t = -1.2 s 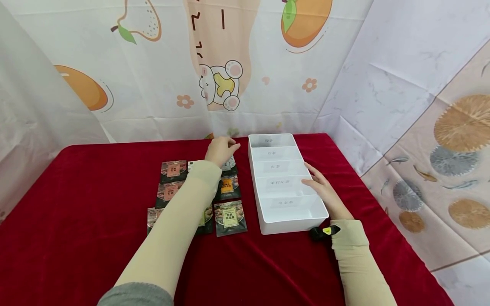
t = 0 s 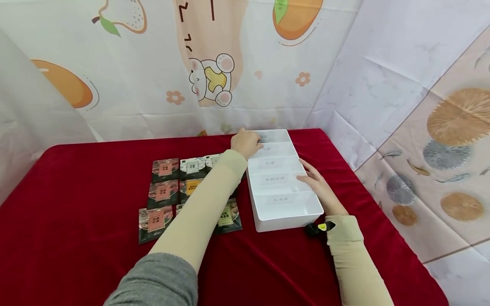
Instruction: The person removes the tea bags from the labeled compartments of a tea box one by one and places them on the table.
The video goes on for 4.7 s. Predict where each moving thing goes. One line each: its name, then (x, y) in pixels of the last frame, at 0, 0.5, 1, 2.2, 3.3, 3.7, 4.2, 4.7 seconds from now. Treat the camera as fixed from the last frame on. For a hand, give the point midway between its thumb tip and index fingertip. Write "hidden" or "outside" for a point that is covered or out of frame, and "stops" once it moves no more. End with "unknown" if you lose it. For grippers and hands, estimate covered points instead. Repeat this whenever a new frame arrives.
green tea bag packet: hidden hidden hidden hidden (264, 137) (261, 134) (254, 130) (247, 122)
left hand: (260, 144) (260, 147) (259, 148) (258, 148) (257, 134) (251, 128) (245, 123) (234, 116)

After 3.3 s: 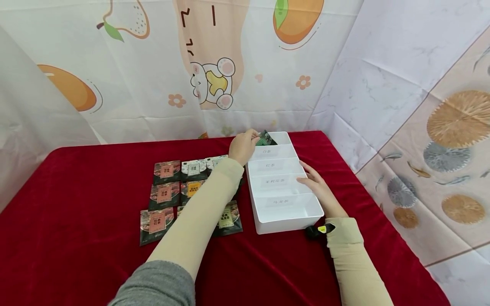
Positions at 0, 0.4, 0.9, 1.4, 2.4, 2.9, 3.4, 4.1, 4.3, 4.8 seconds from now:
green tea bag packet: (265, 139) (262, 136) (255, 132) (248, 124) (210, 151) (186, 167) (163, 188) (130, 213) (122, 219) (118, 226)
left hand: (257, 137) (252, 131) (246, 125) (235, 118) (203, 137) (180, 155) (159, 175) (128, 200) (121, 206) (117, 214)

